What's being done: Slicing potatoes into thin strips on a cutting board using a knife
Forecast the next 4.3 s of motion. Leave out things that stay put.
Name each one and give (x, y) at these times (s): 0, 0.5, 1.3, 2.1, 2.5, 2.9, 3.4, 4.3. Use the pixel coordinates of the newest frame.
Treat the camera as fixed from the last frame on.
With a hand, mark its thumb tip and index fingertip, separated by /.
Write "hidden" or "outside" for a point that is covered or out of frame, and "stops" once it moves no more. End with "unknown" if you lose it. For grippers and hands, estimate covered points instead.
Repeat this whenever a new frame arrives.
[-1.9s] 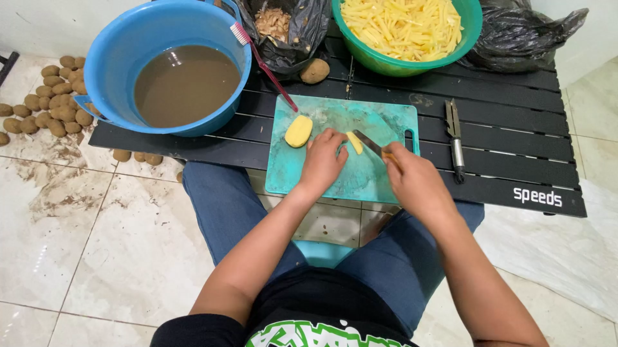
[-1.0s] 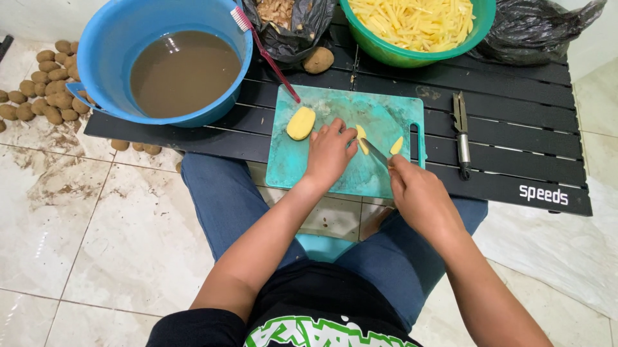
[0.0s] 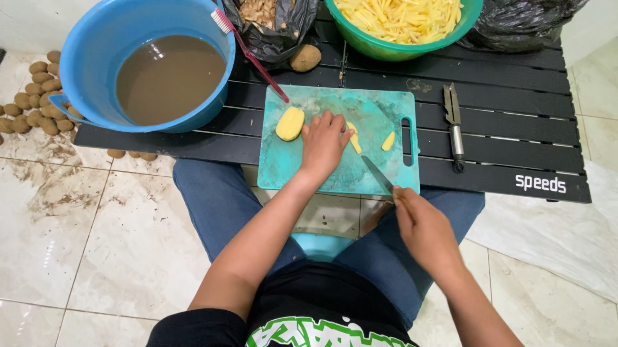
orange-handled knife: (391, 189) (401, 157) (391, 150) (387, 159) (416, 147) (458, 147) (438, 153) (377, 143)
small potato sliver: (388, 141) (388, 141) (388, 141) (388, 141) (388, 141) hidden hidden (357, 136)
left hand: (353, 134)/(341, 133) (359, 157)/(342, 141) (361, 135)/(350, 125) (399, 5)/outside outside (388, 151)/(395, 132) (362, 127)/(362, 117) (356, 147)/(351, 135)
right hand: (396, 203)/(392, 193) (414, 160)/(409, 153) (403, 151)/(397, 145) (402, 163)/(393, 161) (429, 156)/(424, 151) (465, 159)/(468, 151) (448, 165)/(450, 156) (383, 155)/(378, 148)

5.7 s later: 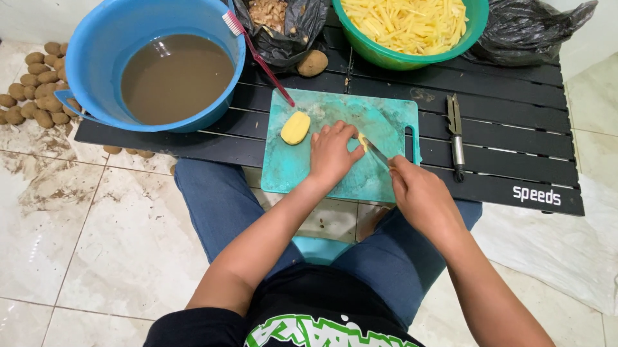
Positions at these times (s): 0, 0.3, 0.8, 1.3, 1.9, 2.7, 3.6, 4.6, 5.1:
orange-handled knife: (387, 162) (404, 176) (407, 159) (404, 159) (467, 23) (427, 114) (413, 161) (389, 157) (393, 156)
peeled potato half: (295, 127) (295, 127) (295, 127) (295, 127) (295, 127) (301, 125) (341, 141) (355, 143) (363, 148)
small potato sliver: (363, 141) (363, 142) (364, 142) (365, 139) outside hidden hidden hidden hidden
left hand: (361, 149)/(354, 139) (361, 148)/(355, 140) (357, 148)/(358, 141) (359, 144)/(362, 134) (353, 145)/(352, 141) (316, 137)/(295, 109) (347, 157)/(349, 125) (363, 149)/(361, 122) (364, 166)/(366, 134)
right hand: (395, 174)/(388, 167) (414, 188)/(408, 174) (420, 158)/(414, 152) (417, 160)/(411, 154) (464, 47)/(475, 27) (425, 138)/(427, 120) (409, 174)/(418, 157) (390, 176)/(395, 161) (398, 173)/(401, 159)

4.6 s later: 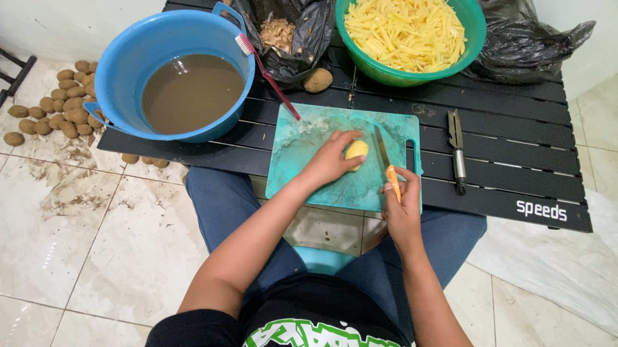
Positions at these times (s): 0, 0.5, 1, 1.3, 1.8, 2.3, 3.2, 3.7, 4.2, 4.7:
orange-handled knife: (388, 167) (393, 166) (387, 149) (389, 151) (394, 172) (413, 196) (392, 172) (377, 167) (374, 166) (373, 172)
left hand: (364, 160)/(362, 134) (365, 175)/(367, 146) (370, 171)/(364, 141) (370, 170)/(364, 140) (372, 171)/(365, 141) (370, 170)/(363, 138) (358, 173)/(354, 146) (356, 172)/(352, 146) (358, 165)/(351, 147) (360, 176)/(352, 151)
right hand: (389, 186)/(395, 171) (397, 183)/(400, 170) (392, 156)/(386, 147) (395, 156)/(388, 147) (402, 186)/(391, 170) (419, 211)/(415, 192) (397, 188)/(397, 170) (377, 179)/(380, 184) (374, 177)/(379, 188) (370, 179)/(377, 190)

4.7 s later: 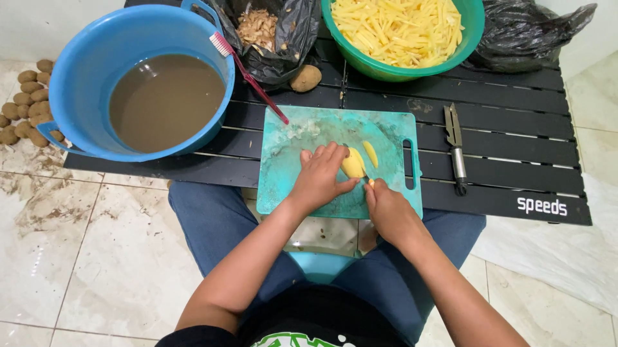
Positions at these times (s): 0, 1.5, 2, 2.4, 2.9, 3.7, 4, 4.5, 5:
orange-handled knife: (369, 179) (390, 206) (384, 178) (364, 172) (362, 173) (378, 200) (393, 207) (363, 173) (361, 174)
peeled potato half: (351, 164) (344, 149) (344, 158) stops
left hand: (356, 185)/(346, 159) (352, 164)/(338, 142) (349, 176)/(339, 154) (349, 174)/(340, 151) (349, 175)/(337, 151) (348, 175)/(339, 152) stops
right hand: (366, 188)/(373, 198) (389, 216)/(393, 226) (383, 188)/(388, 199) (366, 182)/(371, 196) (361, 183)/(368, 193) (378, 213)/(382, 219) (393, 217)/(398, 230) (364, 182)/(370, 193) (360, 184)/(367, 196)

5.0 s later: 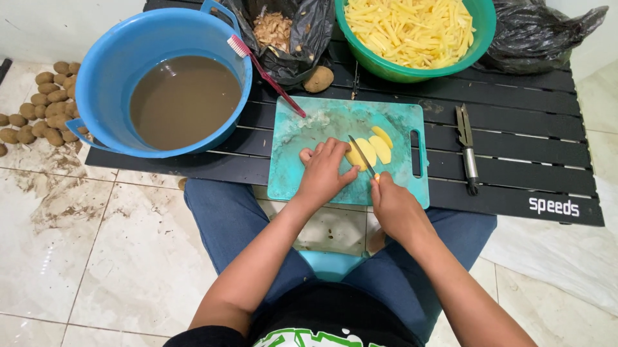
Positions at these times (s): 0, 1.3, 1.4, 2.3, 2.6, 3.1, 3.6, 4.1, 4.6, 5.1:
orange-handled knife: (373, 173) (396, 210) (393, 203) (376, 179) (376, 178) (373, 180) (374, 182) (402, 217) (391, 198) (370, 190)
peeled potato half: (354, 157) (353, 153) (353, 154) (355, 163) (355, 162) (356, 163) (356, 163) (355, 164) (337, 168) (337, 166)
left hand: (357, 170)/(348, 152) (355, 170)/(349, 142) (356, 169)/(351, 139) (350, 163)/(344, 155) (351, 163)/(343, 156) (351, 162)/(344, 158) (354, 164)/(345, 161) (350, 165)/(349, 147) (336, 175)/(332, 169) (340, 175)/(334, 170)
right hand: (372, 182)/(378, 194) (396, 220)/(400, 229) (393, 214)/(397, 221) (376, 190)/(384, 198) (376, 189)/(384, 199) (373, 190)/(379, 197) (374, 191)/(377, 199) (405, 227)/(411, 239) (391, 206)/(399, 216) (369, 200)/(374, 207)

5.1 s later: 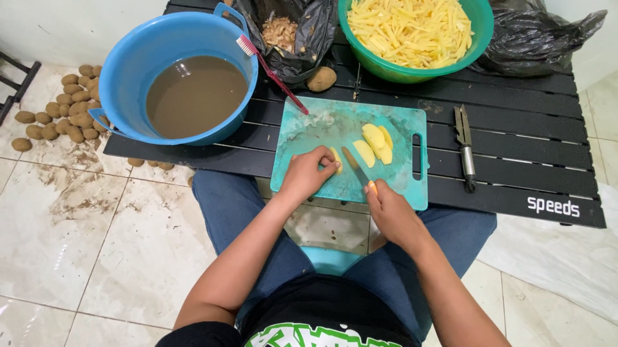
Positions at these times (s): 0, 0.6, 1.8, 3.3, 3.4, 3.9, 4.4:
orange-handled knife: (367, 182) (356, 179) (388, 195) (346, 173) (357, 171) (377, 174) (357, 174)
peeled potato half: (336, 159) (339, 159) (330, 148) (321, 119) (319, 132) (333, 162) (337, 164)
half-moon potato slice: hidden hidden hidden (335, 142) (341, 136) (351, 129) (350, 131)
left hand: (338, 167)/(333, 163) (341, 166)/(336, 162) (324, 158)/(319, 145) (319, 123)/(317, 121) (313, 135)/(316, 134) (323, 172)/(324, 162) (336, 170)/(335, 158)
right hand: (365, 191)/(370, 199) (356, 191)/(362, 198) (393, 205)/(391, 219) (347, 186)/(353, 184) (362, 184)/(364, 185) (379, 185)/(382, 185) (363, 183)/(362, 186)

